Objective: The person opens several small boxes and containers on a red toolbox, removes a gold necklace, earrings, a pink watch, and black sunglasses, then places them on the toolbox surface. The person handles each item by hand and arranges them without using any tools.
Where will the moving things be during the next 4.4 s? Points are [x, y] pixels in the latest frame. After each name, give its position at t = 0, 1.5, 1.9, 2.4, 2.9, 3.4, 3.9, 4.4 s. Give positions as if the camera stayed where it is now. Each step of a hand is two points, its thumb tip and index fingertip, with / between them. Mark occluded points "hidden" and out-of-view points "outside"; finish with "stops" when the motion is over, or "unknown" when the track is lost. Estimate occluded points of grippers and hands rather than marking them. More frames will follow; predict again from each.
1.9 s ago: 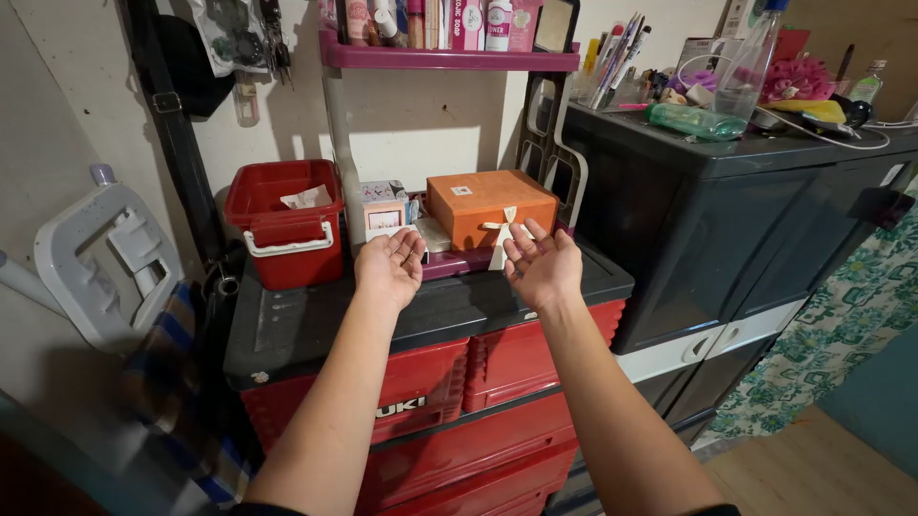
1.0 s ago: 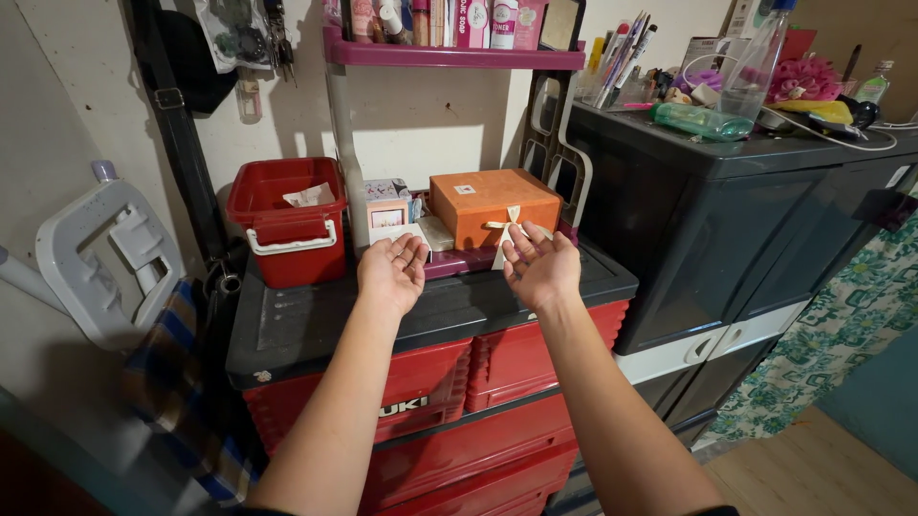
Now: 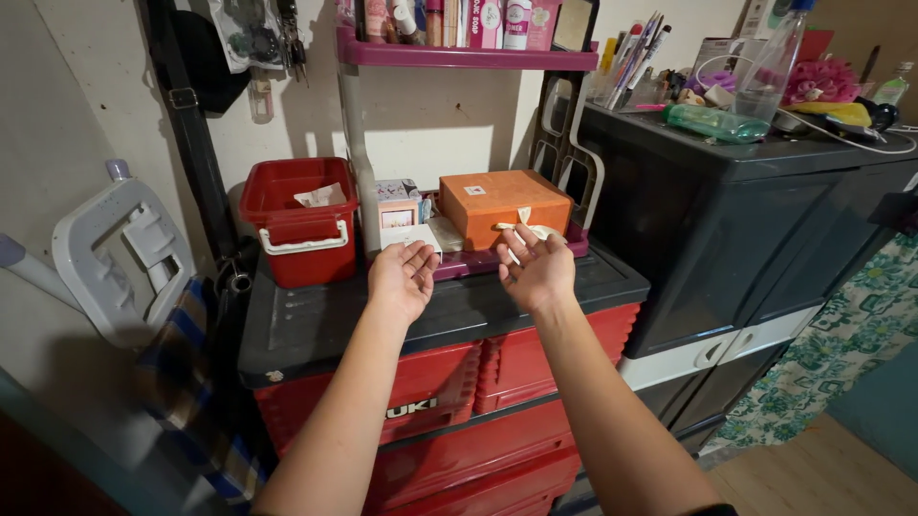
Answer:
white ANOVA jewelry box with black drawer: [409, 236] [409, 236] [409, 236] [399, 231] [398, 225] [432, 207] [422, 213] [423, 207]
left hand: [402, 246]/[423, 244] [431, 222]/[440, 223] [385, 218]/[395, 220] [369, 220]/[379, 224] [366, 228]/[378, 230] [374, 219]/[391, 228] [377, 196]/[437, 199] [382, 194]/[439, 198]
right hand: [553, 237]/[518, 225] [473, 198]/[463, 195] [417, 210]/[408, 203] [412, 257]/[395, 213] [409, 247]/[401, 208] [448, 229]/[445, 180] [438, 234]/[436, 186] [438, 232]/[438, 215]

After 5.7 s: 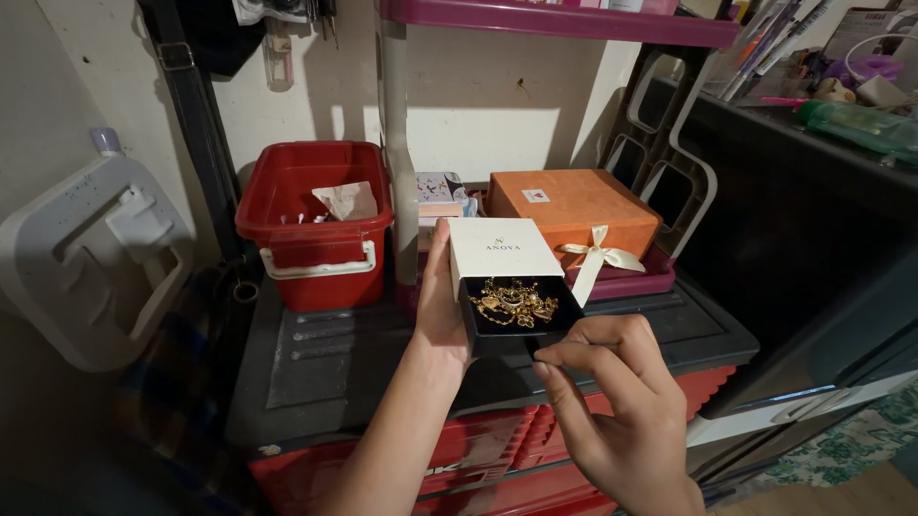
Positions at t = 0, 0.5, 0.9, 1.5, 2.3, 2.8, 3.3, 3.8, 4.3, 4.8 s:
white ANOVA jewelry box with black drawer: [509, 275] [500, 287] [479, 290] [484, 296] [426, 304] [423, 308] [433, 311] stops
gold necklace with clover pendant: [525, 317] [525, 317] [525, 317] [525, 317] [525, 317] [525, 317] [525, 317] [421, 379] [422, 313] [441, 275]
tangled bunch of gold jewelry: [509, 302] [509, 302] [509, 302] [509, 302] [509, 302] [509, 302] [509, 302] [509, 302] [413, 353] [418, 351]
left hand: [441, 221]/[489, 222] [431, 232]/[480, 230] [421, 228]/[480, 232] [416, 237]/[467, 231] [348, 238]/[404, 232] [347, 238]/[408, 233] [357, 243]/[423, 238] [357, 243]/[420, 240] [361, 247]/[424, 242] [360, 235]/[447, 244]
right hand: [542, 367]/[550, 351] [544, 332]/[536, 308] [499, 332]/[495, 313] [523, 302]/[521, 304] [524, 357]/[514, 342] [522, 322]/[521, 310] [471, 347]/[462, 331] [464, 391]/[451, 364] [463, 294]/[455, 291] [481, 207]/[464, 239]

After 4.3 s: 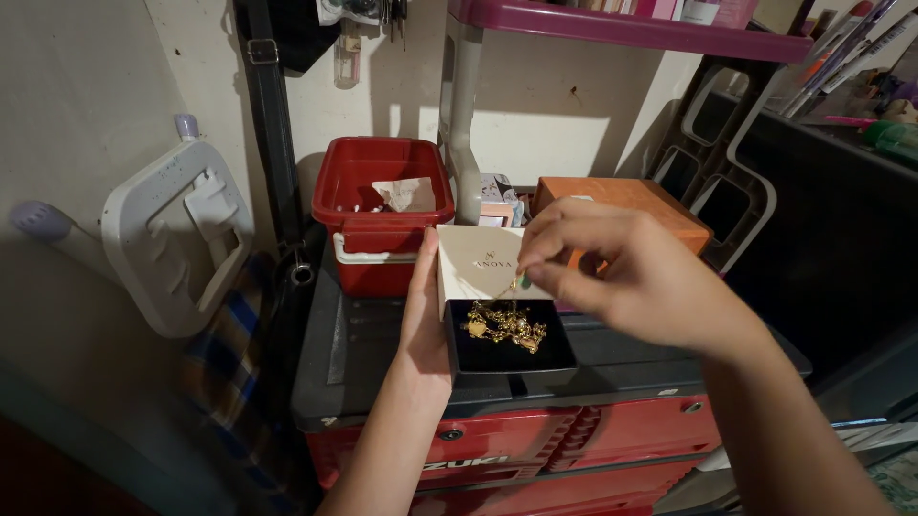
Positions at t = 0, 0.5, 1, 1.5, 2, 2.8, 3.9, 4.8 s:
white ANOVA jewelry box with black drawer: [499, 300] [504, 297] [504, 296] [501, 299] [515, 299] [497, 358] [447, 368] [432, 371]
gold necklace with clover pendant: [518, 288] [534, 256] [548, 203] [692, 191] [683, 152] [548, 222] [478, 239] [489, 258]
tangled bunch of gold jewelry: [505, 325] [510, 323] [511, 319] [513, 317] [558, 300] [525, 367] [461, 375] [423, 358]
left hand: [429, 235]/[486, 235] [435, 222]/[517, 235] [433, 230]/[491, 225] [431, 227]/[485, 223] [447, 227]/[503, 224] [449, 282]/[474, 296] [403, 301]/[393, 312] [456, 353]/[464, 333]
right hand: [538, 281]/[529, 278] [564, 199]/[543, 229] [621, 121]/[603, 149] [781, 13]/[742, 30] outside [640, 103]/[625, 118] [542, 128]/[520, 138] [603, 124]/[575, 132]

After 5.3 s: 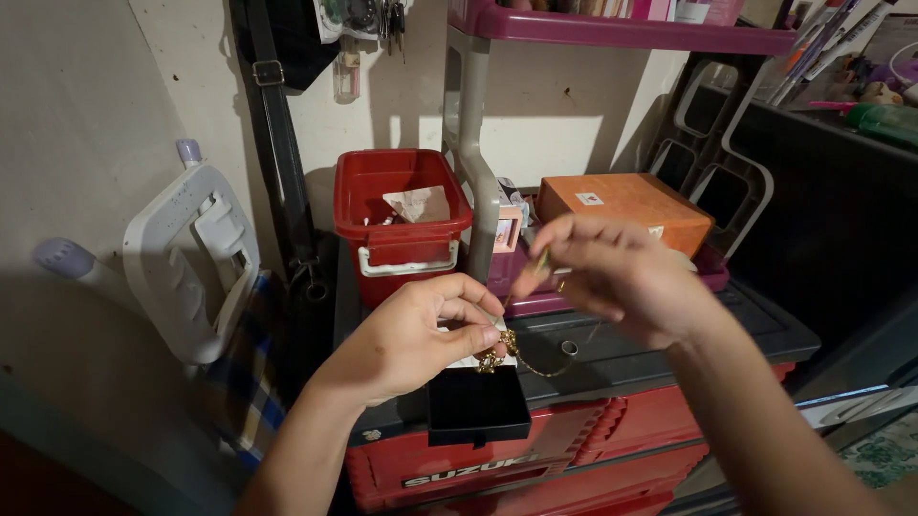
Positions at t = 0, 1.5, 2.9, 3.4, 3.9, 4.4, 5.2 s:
gold necklace with clover pendant: [542, 358] [537, 283] [546, 236] [575, 268] [588, 295] [591, 292] [589, 283]
tangled bunch of gold jewelry: [493, 353] [464, 388] [490, 396] stops
left hand: [497, 332]/[501, 319] [463, 366]/[491, 330] [561, 279]/[551, 252] [542, 219]/[541, 247] [650, 154]/[656, 173] [678, 137]/[671, 156] [674, 146]/[671, 168]
right hand: [562, 244]/[542, 251] [616, 219]/[598, 217] [683, 123]/[620, 114] [676, 234]/[654, 226] [641, 303]/[621, 281] [626, 315]/[616, 285] [678, 202]/[642, 182]

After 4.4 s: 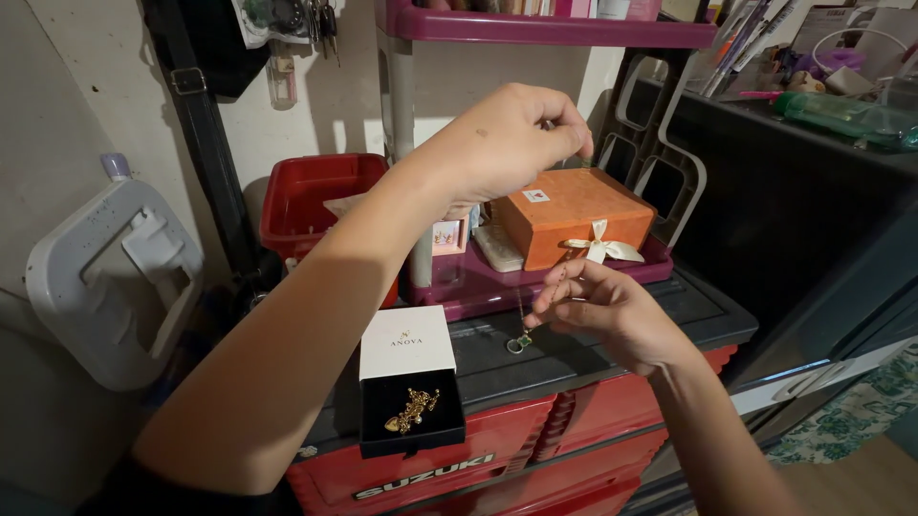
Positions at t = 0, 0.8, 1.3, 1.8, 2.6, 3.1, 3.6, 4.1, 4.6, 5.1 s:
gold necklace with clover pendant: [522, 294] [513, 286] [545, 217] [496, 91] [436, 101] [479, 96] [474, 105] [480, 107] [489, 105] [482, 117]
left hand: [584, 137]/[583, 155] [583, 146]/[585, 167] [534, 75]/[551, 109] [483, 32]/[498, 58] outside outside outside/[441, 7] [446, 35]/[434, 11] [467, 55]/[463, 63] [476, 71]/[466, 77]
right hand: [560, 314]/[550, 285] [591, 202]/[554, 183] [611, 157]/[556, 111] [578, 79]/[518, 2] [501, 6]/outside outside outside [544, 47]/[515, 18] [529, 68]/[515, 54] [493, 94]/[488, 105]

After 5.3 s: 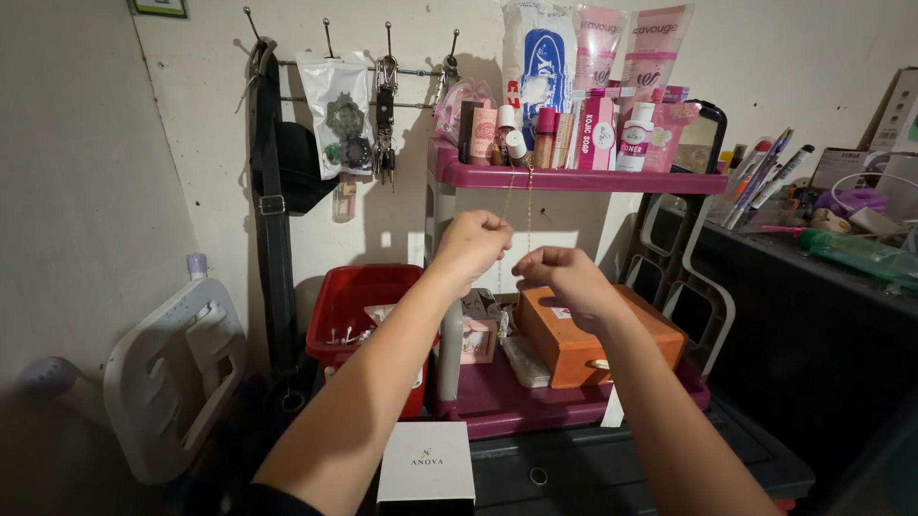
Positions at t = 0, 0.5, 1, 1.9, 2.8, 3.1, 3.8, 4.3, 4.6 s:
gold necklace with clover pendant: [515, 258] [514, 254] [526, 244] [513, 276] [548, 307] [554, 310] [553, 307] [525, 278] [518, 251]
left hand: [513, 227]/[511, 234] [512, 196]/[515, 203] [490, 147]/[497, 152] [564, 180]/[565, 193] [588, 201]/[585, 187] [592, 199]/[586, 193] [580, 194]/[573, 190] [541, 169]/[536, 166] [497, 115]/[496, 119]
right hand: [524, 271]/[522, 272] [550, 206]/[540, 209] [568, 114]/[567, 124] [593, 176]/[588, 188] [611, 202]/[606, 201] [606, 210]/[608, 209] [602, 202]/[593, 193] [596, 178]/[585, 172] [574, 114]/[566, 120]

